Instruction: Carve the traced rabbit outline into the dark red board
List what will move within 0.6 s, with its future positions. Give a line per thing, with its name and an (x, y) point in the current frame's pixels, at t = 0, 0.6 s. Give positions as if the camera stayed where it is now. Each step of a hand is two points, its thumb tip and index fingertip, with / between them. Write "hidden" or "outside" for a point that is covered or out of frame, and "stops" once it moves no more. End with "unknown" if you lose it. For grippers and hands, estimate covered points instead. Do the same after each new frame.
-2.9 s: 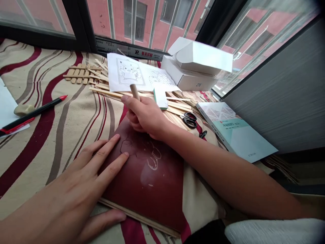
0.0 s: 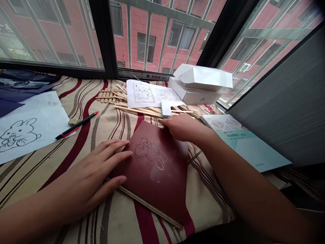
left hand: (119, 178)/(133, 155) (120, 187)/(136, 155)

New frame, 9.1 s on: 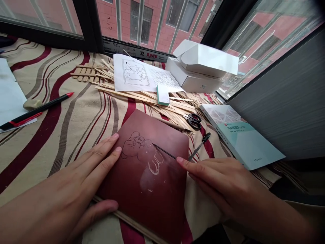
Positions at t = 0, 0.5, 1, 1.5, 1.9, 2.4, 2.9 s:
thin black-handled needle file: (178, 160) (175, 164) (175, 166) (175, 167) (177, 168) stops
right hand: (196, 173)/(177, 165) (192, 180)/(176, 166) (187, 179)/(173, 166) (189, 179)/(174, 168) (190, 181)/(175, 169) (190, 179)/(174, 168) (193, 178)/(176, 168)

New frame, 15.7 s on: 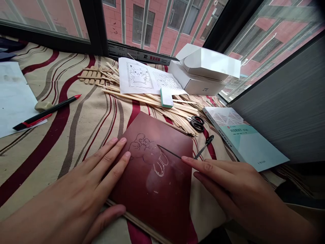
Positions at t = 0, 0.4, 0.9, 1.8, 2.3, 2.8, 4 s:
thin black-handled needle file: (183, 159) (182, 163) (182, 164) (191, 158) (177, 105) (195, 93) hidden
left hand: (124, 200)/(134, 156) (123, 199)/(132, 155) (125, 200)/(133, 156) (124, 199)/(131, 155) (122, 197)/(132, 157) (121, 196)/(132, 157) (118, 216)/(137, 174)
right hand: (200, 170)/(180, 161) (200, 177)/(180, 165) (197, 174)/(179, 169) (203, 173)/(185, 159) (169, 110)/(169, 118) (192, 95)/(192, 90) (163, 121)/(158, 121)

